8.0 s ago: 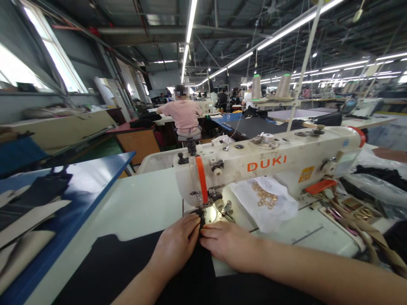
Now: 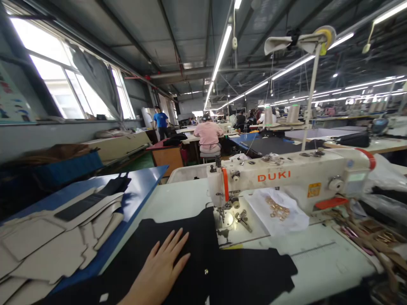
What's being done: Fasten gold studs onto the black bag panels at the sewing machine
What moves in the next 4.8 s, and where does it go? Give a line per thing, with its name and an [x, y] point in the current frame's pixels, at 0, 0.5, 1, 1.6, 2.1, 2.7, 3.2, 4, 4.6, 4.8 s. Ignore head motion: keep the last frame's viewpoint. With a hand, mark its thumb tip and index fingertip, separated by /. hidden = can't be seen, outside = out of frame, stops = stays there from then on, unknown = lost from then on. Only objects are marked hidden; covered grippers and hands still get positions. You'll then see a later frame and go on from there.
black bag panel with gold stud: [188, 271] [191, 286] [194, 269] stops
small black strap tab: hidden [235, 246] [202, 246] [208, 229] [203, 222] [203, 225] [203, 225] [208, 233] stops
small gold ring fitting: hidden hidden hidden hidden hidden [269, 207] [246, 223] [212, 235] stops
left hand: [188, 257]/[189, 235] [188, 262]/[190, 238] [183, 249]/[187, 238] [208, 225]/[206, 230] [206, 219]/[203, 224] [206, 225]/[202, 227] [207, 226]/[204, 228] [210, 234]/[207, 234] [208, 230]/[202, 230] [209, 231]/[204, 231]

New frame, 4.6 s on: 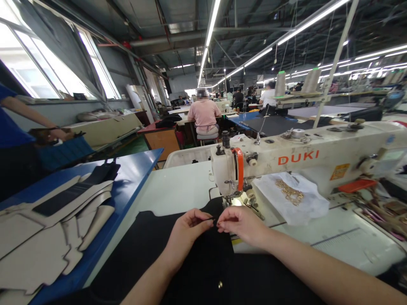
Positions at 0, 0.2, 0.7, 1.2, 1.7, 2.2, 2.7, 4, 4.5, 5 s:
left hand: [215, 223]/[208, 222] [217, 224]/[209, 223] [214, 222]/[210, 223] [217, 226]/[214, 227] [216, 224]/[208, 222] [217, 226]/[214, 225] [212, 232]/[210, 230] [215, 226]/[214, 223] [215, 227]/[215, 225] [210, 216]/[212, 207]
right hand: [219, 226]/[219, 226] [221, 228]/[221, 223] [219, 222]/[220, 219] [218, 224]/[216, 221] [215, 223]/[216, 223] [213, 223]/[218, 222] [212, 237]/[215, 229] [219, 225]/[218, 221] stops

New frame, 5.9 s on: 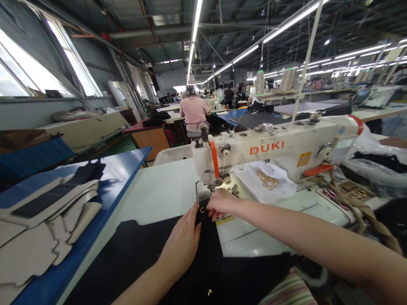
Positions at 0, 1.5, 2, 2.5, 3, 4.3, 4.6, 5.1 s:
black bag panel with gold stud: [197, 278] [197, 266] [198, 261] [197, 255] [199, 251] [201, 248] [208, 233] [208, 230]
small black strap tab: [206, 209] [209, 207] [210, 212] [210, 210] [211, 209] [212, 205] [215, 198] [215, 196]
left hand: [198, 222]/[201, 205] [206, 210]/[209, 213] [207, 211]/[208, 216] [209, 213]/[210, 213] [210, 212]/[212, 213] [212, 206]/[214, 208] [215, 197]/[217, 201] [215, 196]/[217, 199]
right hand: [207, 210]/[208, 213] [215, 212]/[214, 213] [219, 242]/[214, 245] [215, 243]/[211, 235] [216, 243]/[211, 235] [217, 225]/[214, 224] [220, 216]/[217, 215] [219, 214]/[217, 213]

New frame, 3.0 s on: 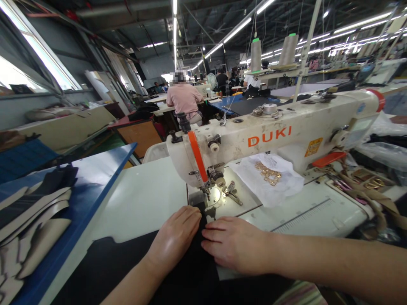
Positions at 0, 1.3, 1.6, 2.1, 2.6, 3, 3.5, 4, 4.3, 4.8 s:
black bag panel with gold stud: [188, 281] [191, 276] [199, 256] [199, 252] [199, 251] [200, 252] [196, 263] [197, 264] [198, 258] [198, 249]
small black strap tab: [203, 218] [205, 212] [208, 203] [208, 200] [208, 199] [209, 199] [209, 198] [209, 199] [209, 198] [207, 196]
left hand: [202, 222]/[204, 221] [204, 214]/[207, 216] [207, 203]/[211, 205] [208, 200]/[210, 203] [207, 199]/[209, 202] [207, 199]/[208, 202] [204, 203]/[209, 199] stops
right hand: [211, 262]/[205, 250] [212, 237]/[208, 235] [215, 224]/[211, 223] [214, 222]/[212, 220] [215, 219]/[213, 219] [215, 218]/[213, 219] [215, 229]/[210, 220] [215, 226]/[210, 223] [214, 222]/[213, 222] [213, 219]/[213, 220]

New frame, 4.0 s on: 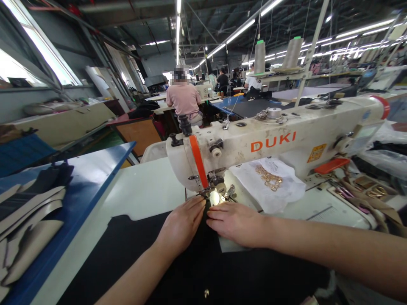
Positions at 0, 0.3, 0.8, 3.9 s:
black bag panel with gold stud: [194, 273] [195, 266] [195, 257] hidden
black bag panel with beige lining and pocket: [16, 205] [16, 205] [16, 205] outside
left hand: [203, 211]/[207, 204] [204, 210]/[207, 203] [204, 208]/[206, 201] outside

